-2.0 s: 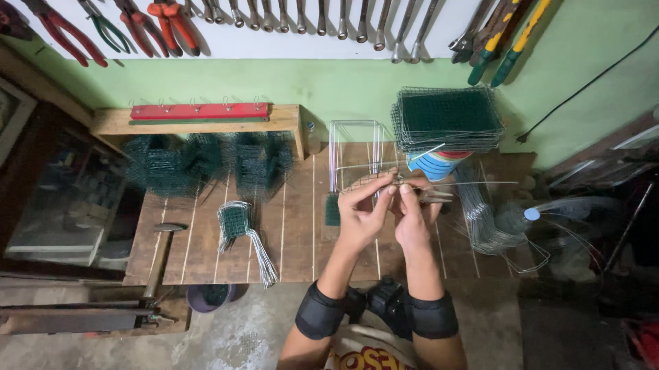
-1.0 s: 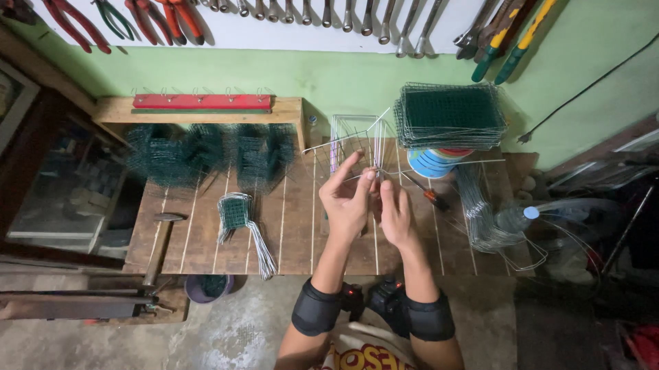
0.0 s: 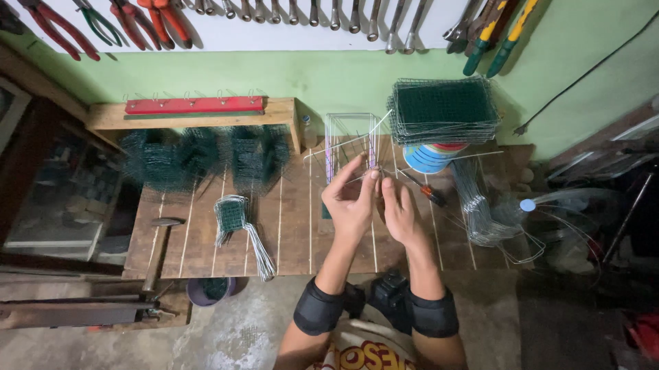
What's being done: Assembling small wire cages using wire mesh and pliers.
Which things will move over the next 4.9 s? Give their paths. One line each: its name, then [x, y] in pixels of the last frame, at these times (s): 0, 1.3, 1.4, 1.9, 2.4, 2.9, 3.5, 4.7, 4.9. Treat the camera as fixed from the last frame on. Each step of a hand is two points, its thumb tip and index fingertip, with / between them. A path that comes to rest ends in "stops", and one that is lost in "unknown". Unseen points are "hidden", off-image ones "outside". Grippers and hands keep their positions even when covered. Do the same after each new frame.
bent wire frame with green mesh panel: [356, 156] [350, 156] [351, 155] [355, 149] [377, 151] [386, 154] [401, 158] [386, 146] [387, 151]
small red-handled pliers: [389, 185] [385, 183] [391, 182] [403, 161] [425, 159] [430, 171] [431, 180] [440, 186] [444, 177]
left hand: [373, 174]/[362, 156] [363, 175]/[354, 153] [366, 177]/[354, 150] [378, 176]/[366, 144] [402, 174]/[387, 145] [409, 175]/[393, 150] [422, 178]/[412, 161] [410, 170]/[395, 140] [409, 171]/[398, 142]
right hand: [387, 179]/[372, 185] [377, 180]/[377, 184] [376, 180]/[387, 172] [385, 176]/[398, 151] [403, 176]/[420, 155] [416, 176]/[422, 172] [426, 177]/[421, 180] [429, 198]/[437, 166] [434, 184]/[436, 162]

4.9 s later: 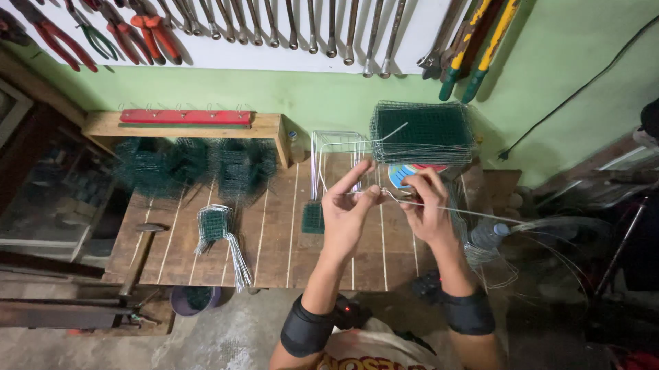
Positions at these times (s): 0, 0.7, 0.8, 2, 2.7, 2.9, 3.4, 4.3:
bent wire frame with green mesh panel: [355, 169] [372, 174] [374, 173] [376, 167] [376, 161] [378, 161] [385, 164] [382, 160]
small red-handled pliers: [410, 195] [417, 184] [416, 184] [422, 181] [408, 191] [417, 195] [423, 199] [408, 194]
left hand: [375, 189]/[366, 161] [383, 194]/[379, 165] [383, 194]/[380, 165] [392, 192]/[385, 161] [388, 189]/[375, 154] [392, 192]/[379, 155] [391, 197]/[382, 162] [384, 184]/[380, 159]
right hand: [399, 202]/[405, 181] [396, 204]/[414, 179] [396, 203]/[412, 178] [396, 200]/[412, 172] [395, 199]/[397, 184] [420, 183]/[411, 186] [427, 192]/[415, 195] [403, 189]/[392, 186]

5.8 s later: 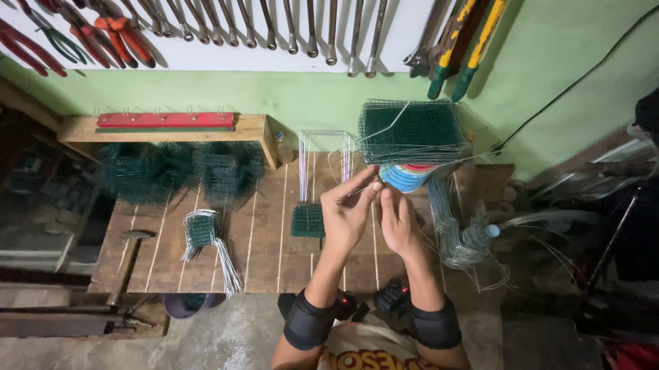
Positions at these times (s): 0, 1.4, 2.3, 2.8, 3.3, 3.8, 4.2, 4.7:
bent wire frame with green mesh panel: [369, 162] [379, 169] [383, 168] [380, 167] [389, 178] [392, 180] [388, 181] [384, 180]
small red-handled pliers: [389, 195] hidden hidden [396, 198] [408, 188] [412, 188] [409, 196] [392, 212]
left hand: [377, 186]/[373, 168] [375, 189]/[379, 170] [376, 189]/[378, 173] [377, 190]/[376, 169] [382, 198]/[385, 174] [388, 204]/[391, 179] [388, 206]/[385, 181] [375, 203]/[375, 186]
right hand: [386, 189]/[374, 190] [392, 189]/[377, 204] [392, 191]/[381, 217] [389, 196]/[387, 194] [388, 202]/[405, 183] [395, 211]/[405, 179] [395, 209]/[391, 182] [384, 206]/[380, 222]

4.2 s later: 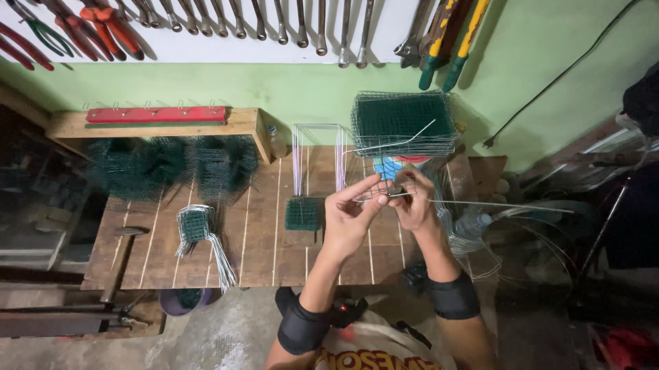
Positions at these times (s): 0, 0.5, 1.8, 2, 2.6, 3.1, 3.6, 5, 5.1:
bent wire frame with green mesh panel: [383, 175] [380, 174] [384, 181] [384, 182] [388, 177] [390, 175] [379, 180] [322, 142] [318, 142]
small red-handled pliers: [405, 189] [388, 207] [408, 194] [407, 196] [400, 209] [414, 214] [417, 192] [352, 174] [348, 172]
left hand: [384, 199]/[381, 175] [370, 197]/[370, 180] [382, 205]/[385, 182] [383, 206]/[386, 184] [379, 204]/[377, 180] [380, 203]/[374, 178] [346, 196]/[336, 169] [309, 179]/[305, 149] [304, 177]/[300, 148]
right hand: [391, 203]/[386, 176] [380, 201]/[376, 217] [390, 215]/[394, 186] [386, 211]/[393, 189] [379, 207]/[392, 191] [408, 202]/[402, 199] [405, 187]/[406, 194] [333, 165]/[336, 170] [328, 167]/[331, 171]

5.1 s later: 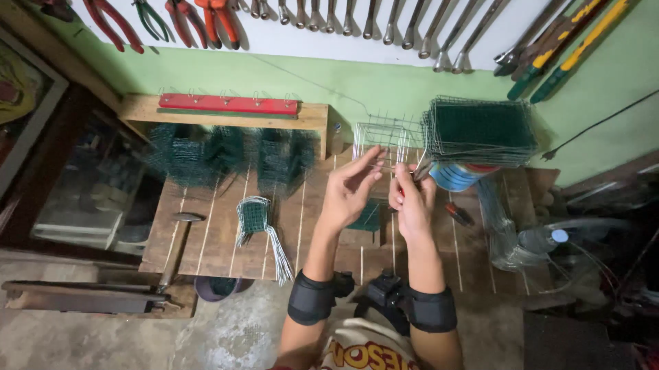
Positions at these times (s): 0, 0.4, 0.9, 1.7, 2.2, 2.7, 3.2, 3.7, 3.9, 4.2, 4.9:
bent wire frame with green mesh panel: [394, 142] [379, 146] [379, 149] [374, 151] [381, 152] [374, 162] [377, 168] [376, 171] [375, 172] [381, 177] [388, 186]
small red-handled pliers: [421, 174] [406, 183] [407, 187] [402, 191] [416, 190] [398, 202] [393, 204] [392, 205] [392, 206] [395, 206] [400, 203]
left hand: [378, 176]/[377, 147] [367, 179]/[359, 154] [369, 178]/[366, 157] [364, 182]/[362, 162] [355, 183]/[351, 159] [360, 192]/[361, 165] [368, 196]/[369, 167] [369, 198]/[368, 169] [369, 196]/[368, 168] [368, 197]/[376, 177] [372, 210]/[378, 175]
right hand: [401, 167]/[402, 171] [385, 172]/[385, 173] [390, 173]/[390, 181] [385, 179]/[386, 182] [399, 176]/[396, 184] [394, 198]/[382, 196] [385, 201]/[380, 204] [387, 204]/[385, 211] [387, 204]/[387, 213] [389, 200]/[389, 215] [384, 213]/[389, 193]

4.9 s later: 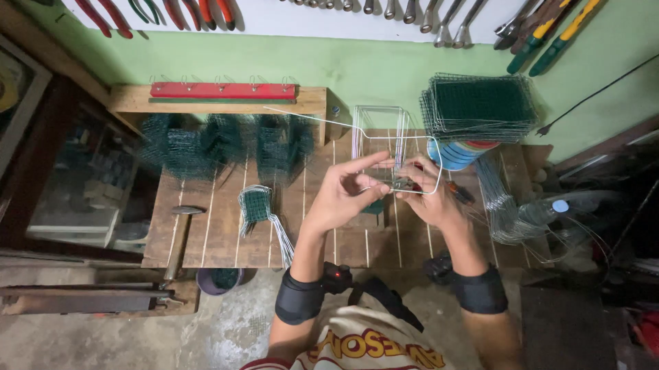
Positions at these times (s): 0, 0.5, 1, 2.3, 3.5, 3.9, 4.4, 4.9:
bent wire frame with green mesh panel: [399, 164] [412, 179] [409, 175] [389, 152] [384, 165] [388, 162] [393, 147] [410, 140]
small red-handled pliers: [408, 182] [409, 188] [409, 192] [416, 195] [428, 183] [439, 173] [440, 165] [451, 167]
left hand: [383, 190]/[389, 154] [391, 200]/[401, 165] [392, 197]/[398, 160] [381, 175]/[385, 149] [375, 192]/[379, 161] [368, 187]/[376, 162] [371, 177]/[371, 155] [378, 157]/[371, 146]
right hand: [393, 193]/[397, 173] [391, 201]/[396, 176] [399, 204]/[406, 178] [397, 191]/[405, 194] [411, 174]/[405, 179] [423, 162]/[417, 168] [422, 153]/[415, 155] [435, 151]/[425, 156]

